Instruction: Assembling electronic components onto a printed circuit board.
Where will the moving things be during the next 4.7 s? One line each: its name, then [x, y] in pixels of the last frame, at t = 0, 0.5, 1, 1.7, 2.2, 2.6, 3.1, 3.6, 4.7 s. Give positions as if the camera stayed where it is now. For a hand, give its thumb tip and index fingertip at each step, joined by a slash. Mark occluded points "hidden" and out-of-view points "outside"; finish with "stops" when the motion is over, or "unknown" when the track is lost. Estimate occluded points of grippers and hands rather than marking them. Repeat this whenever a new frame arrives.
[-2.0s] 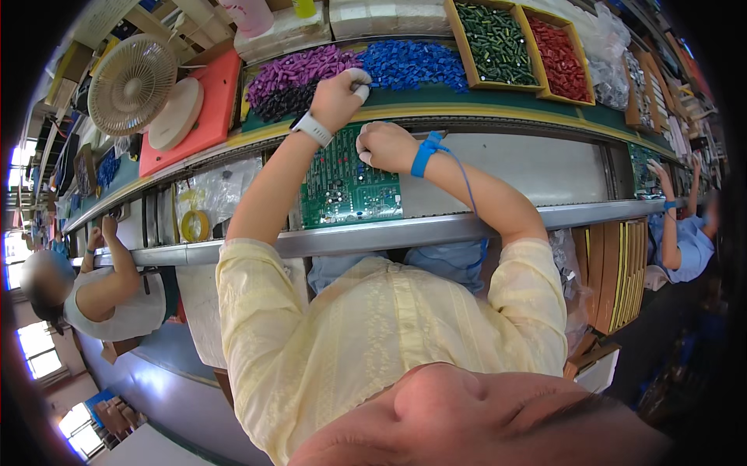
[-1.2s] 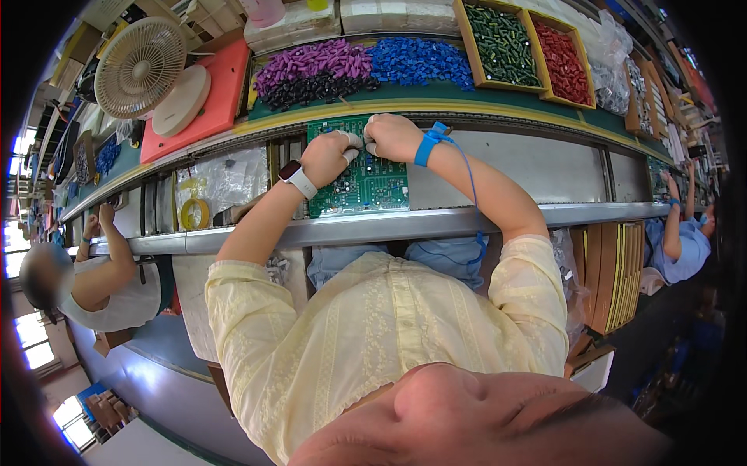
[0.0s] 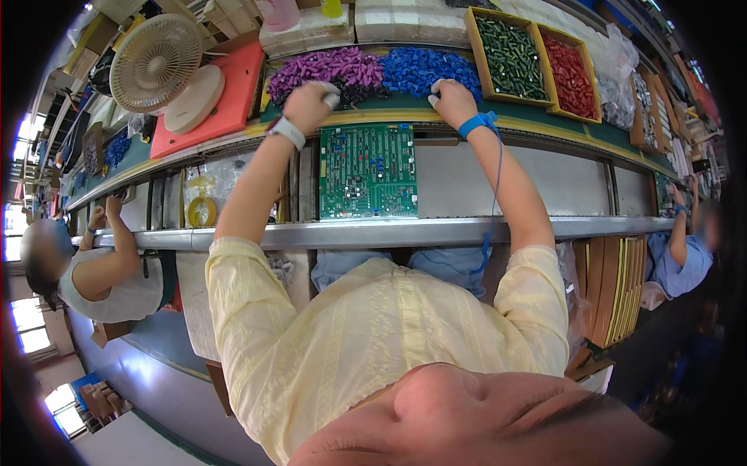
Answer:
small blue component: [435, 93] [378, 140] [373, 154] [375, 155] [376, 155] [377, 155] [377, 156] [382, 159] [382, 159]
purple capacitor: hidden hidden hidden [302, 70] [313, 132] [317, 185] [306, 177] [332, 207] hidden
left hand: [336, 97]/[336, 91] [301, 67]/[301, 54] [309, 77]/[301, 68] [301, 69]/[297, 65] [324, 128]/[321, 122] [324, 180]/[321, 166] [319, 177]/[315, 170] [328, 210]/[332, 203] [335, 219]/[340, 214]
right hand: [431, 97]/[435, 93] [379, 138]/[374, 134] [379, 151]/[374, 150] [382, 152]/[379, 149] [384, 152]/[379, 147] [385, 151]/[381, 148] [384, 152]/[378, 148] [545, 75]/[543, 68] [554, 85]/[556, 77]

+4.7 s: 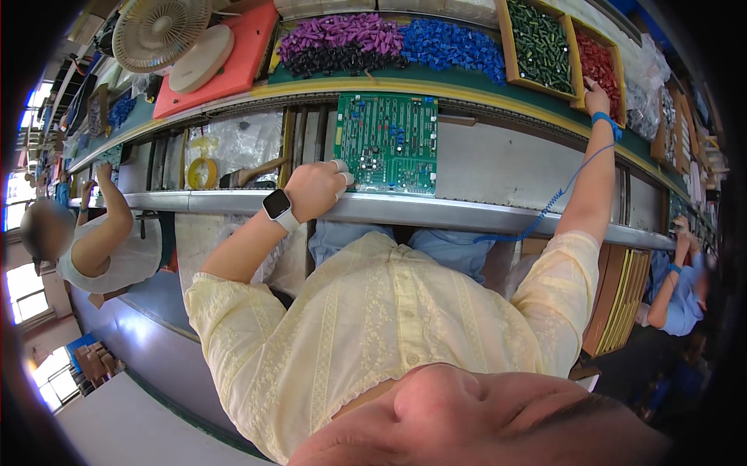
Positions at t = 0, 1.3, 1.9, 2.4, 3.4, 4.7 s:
left hand: [340, 189]/[346, 184] [350, 102]/[348, 86] [355, 105]/[353, 91] [356, 106]/[355, 91] [356, 111]/[355, 97] [425, 124]/[429, 105]
right hand: [583, 83]/[585, 75] [442, 184]/[441, 176] [444, 184]/[441, 176] [446, 184]/[443, 176] [449, 172]/[446, 162] [470, 114]/[457, 103]

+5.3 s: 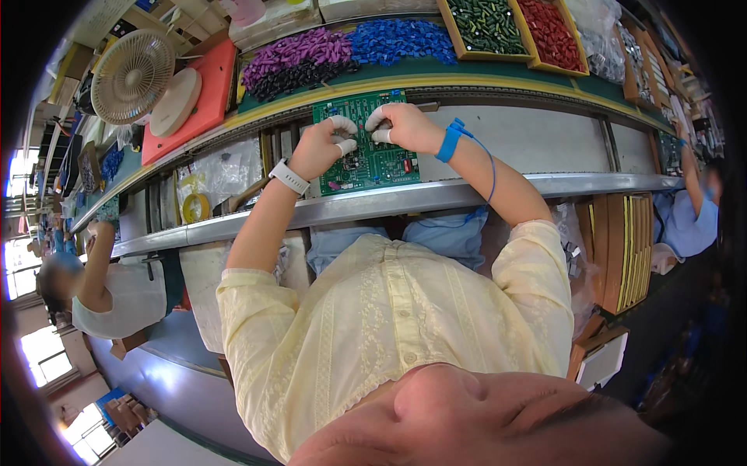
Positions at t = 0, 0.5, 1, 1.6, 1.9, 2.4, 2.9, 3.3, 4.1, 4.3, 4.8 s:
dark green capacitor: [379, 126] [365, 139] [365, 140] [359, 151] [360, 149] [360, 149] hidden hidden hidden hidden hidden
left hand: [352, 145]/[354, 127] [349, 154]/[347, 145] [351, 157]/[350, 150] [352, 155]/[350, 149] [349, 156]/[346, 151] [348, 156]/[344, 150] [352, 153]/[351, 146] [353, 154]/[353, 145] [252, 272]/[251, 269] [246, 268]/[246, 268] [247, 262]/[246, 264]
right hand: [376, 139]/[370, 129] [369, 144]/[367, 138] [371, 143]/[369, 138] [372, 150]/[366, 146] [465, 159]/[460, 147] [559, 274]/[561, 273] [555, 269]/[559, 266] [560, 269]/[562, 268] [626, 221]/[625, 222] [580, 240]/[573, 238] [476, 150]/[463, 130]

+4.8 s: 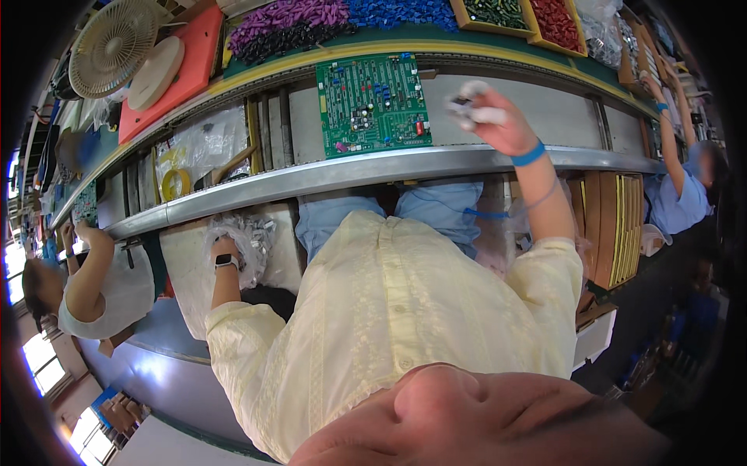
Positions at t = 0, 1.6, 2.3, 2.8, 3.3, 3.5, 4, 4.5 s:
green printed circuit board: [372, 104] [372, 104] [372, 104] [372, 104] [372, 104] [382, 105] [413, 94] [483, 86]
silver heat sink component: [460, 107] [404, 117] [408, 121] [408, 121] [408, 121] [408, 121] [408, 121] hidden
small silver metal component: hidden [331, 123] [336, 135] [337, 140] [344, 138] [344, 138] hidden hidden
left hand: [230, 242]/[229, 244] [335, 133]/[338, 120] [335, 142]/[339, 133] [334, 147]/[339, 137] [324, 136]/[331, 116] [286, 116]/[288, 99] [233, 120]/[237, 112] [235, 118]/[239, 112]
right hand: [481, 114]/[467, 94] [408, 126]/[396, 110] [370, 192]/[362, 182] [333, 200]/[322, 185] [321, 198]/[319, 167] [319, 192]/[327, 168] [337, 146]/[358, 139] [454, 158]/[463, 149]

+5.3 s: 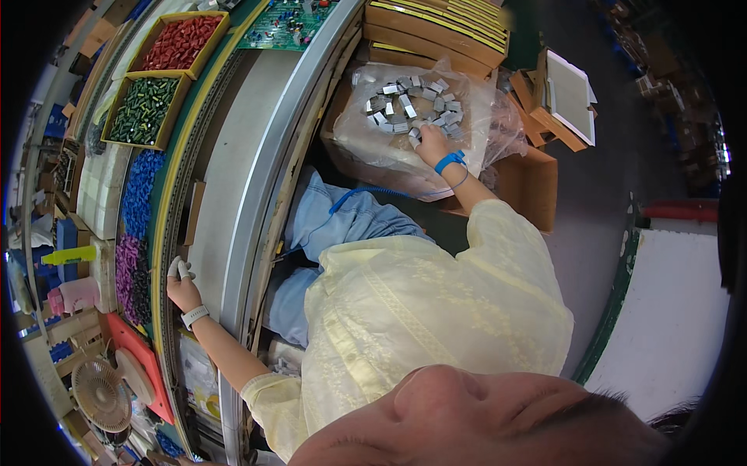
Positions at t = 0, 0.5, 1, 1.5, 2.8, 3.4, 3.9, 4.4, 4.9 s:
right hand: [414, 140]/[417, 128] [419, 161]/[412, 149] [457, 161]/[457, 146] [461, 162]/[462, 145] [437, 153]/[441, 140] [446, 142]/[452, 130] [454, 138]/[457, 128] [454, 130]/[464, 118] [458, 134]/[462, 119]

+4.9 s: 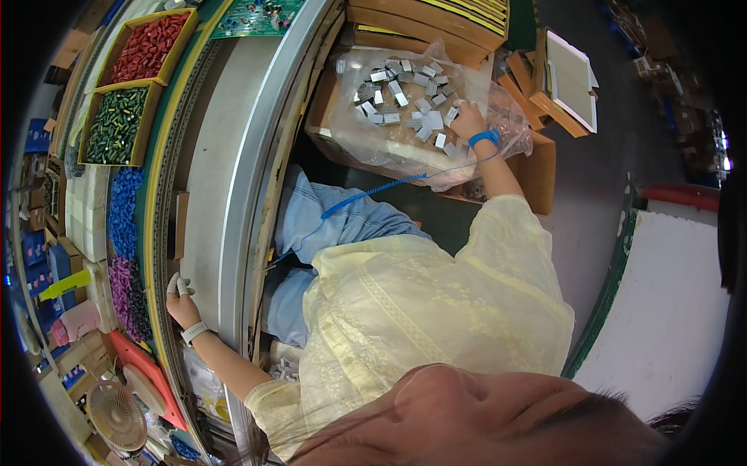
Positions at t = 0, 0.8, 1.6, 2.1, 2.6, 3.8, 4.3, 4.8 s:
right hand: [453, 119]/[457, 103] [460, 117]/[464, 117] [457, 122]/[463, 120] [461, 122]/[469, 120] [444, 127]/[444, 120] [449, 110]/[451, 99] [449, 108]/[453, 97] [418, 127]/[423, 115]

